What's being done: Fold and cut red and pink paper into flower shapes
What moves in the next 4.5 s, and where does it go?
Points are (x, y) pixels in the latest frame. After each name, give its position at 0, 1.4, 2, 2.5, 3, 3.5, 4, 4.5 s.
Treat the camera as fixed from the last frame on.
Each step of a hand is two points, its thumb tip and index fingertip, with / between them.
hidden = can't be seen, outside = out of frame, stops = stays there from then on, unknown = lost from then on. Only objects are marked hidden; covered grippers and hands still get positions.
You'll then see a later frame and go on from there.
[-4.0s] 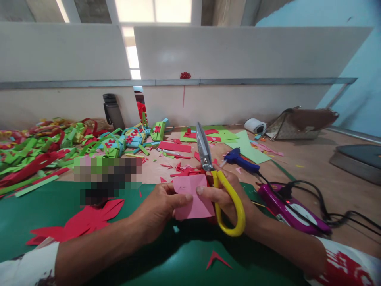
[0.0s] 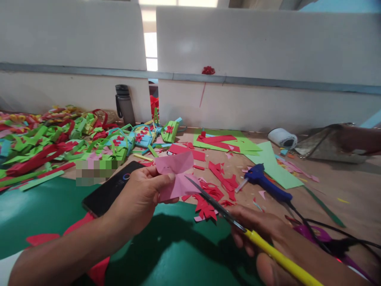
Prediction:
left hand: (181, 176)/(171, 177) (183, 180)/(182, 178) (182, 181)/(181, 178) (183, 181)/(185, 176) (182, 185)/(179, 183) (183, 184)/(184, 182) (184, 185)/(183, 184) (184, 186)/(178, 187)
right hand: (247, 254)/(218, 226) (231, 259)/(226, 248) (236, 247)/(228, 240) (233, 255)/(227, 250) (238, 267)/(227, 251) (236, 268)/(232, 253) (235, 265)/(230, 251) (236, 268)/(226, 251)

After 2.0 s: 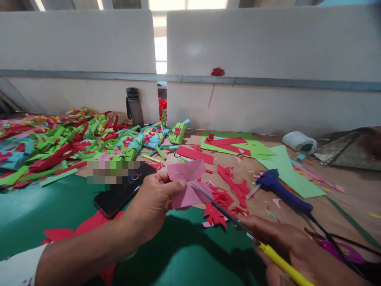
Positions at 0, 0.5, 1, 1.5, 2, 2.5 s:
left hand: (191, 184)/(190, 181) (193, 185)/(194, 179) (191, 189)/(188, 187) (192, 188)/(193, 185) (193, 189)/(192, 188) (193, 189)/(188, 190)
right hand: (250, 260)/(240, 251) (246, 268)/(239, 261) (253, 283)/(239, 263) (250, 283)/(245, 265) (248, 280)/(242, 263) (250, 283)/(238, 262)

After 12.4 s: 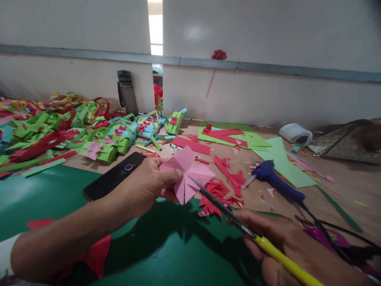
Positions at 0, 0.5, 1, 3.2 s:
pink paper flower cutout: (186, 173) (185, 174) (186, 173) (182, 164)
left hand: (188, 176)/(187, 177) (188, 177)/(187, 179) (189, 175)/(187, 177) (185, 167)/(182, 172)
right hand: (245, 262)/(227, 233) (243, 253)/(228, 244) unknown

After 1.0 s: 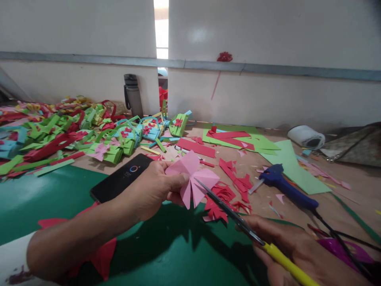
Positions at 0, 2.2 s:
pink paper flower cutout: (192, 177) (187, 167)
left hand: (194, 179)/(193, 181) (191, 170)/(187, 176)

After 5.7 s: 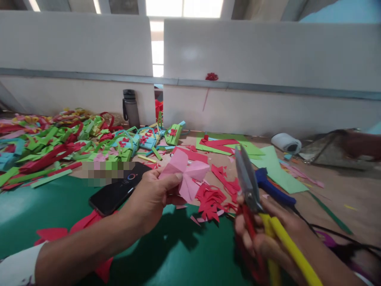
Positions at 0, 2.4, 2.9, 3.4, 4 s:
large scissors with yellow and red handles: (260, 214) (204, 221) (242, 185) (234, 199) (221, 209)
pink paper flower cutout: (185, 174) (201, 234) (207, 195) (203, 206) (204, 224)
left hand: (186, 174)/(187, 176) (193, 215)/(204, 209) (216, 212)/(210, 195) (213, 217)/(210, 218) (199, 234)/(193, 239)
right hand: (237, 232)/(234, 218) (212, 229)/(203, 169) (221, 201)/(227, 163) (214, 222)/(218, 171) (213, 237)/(205, 173)

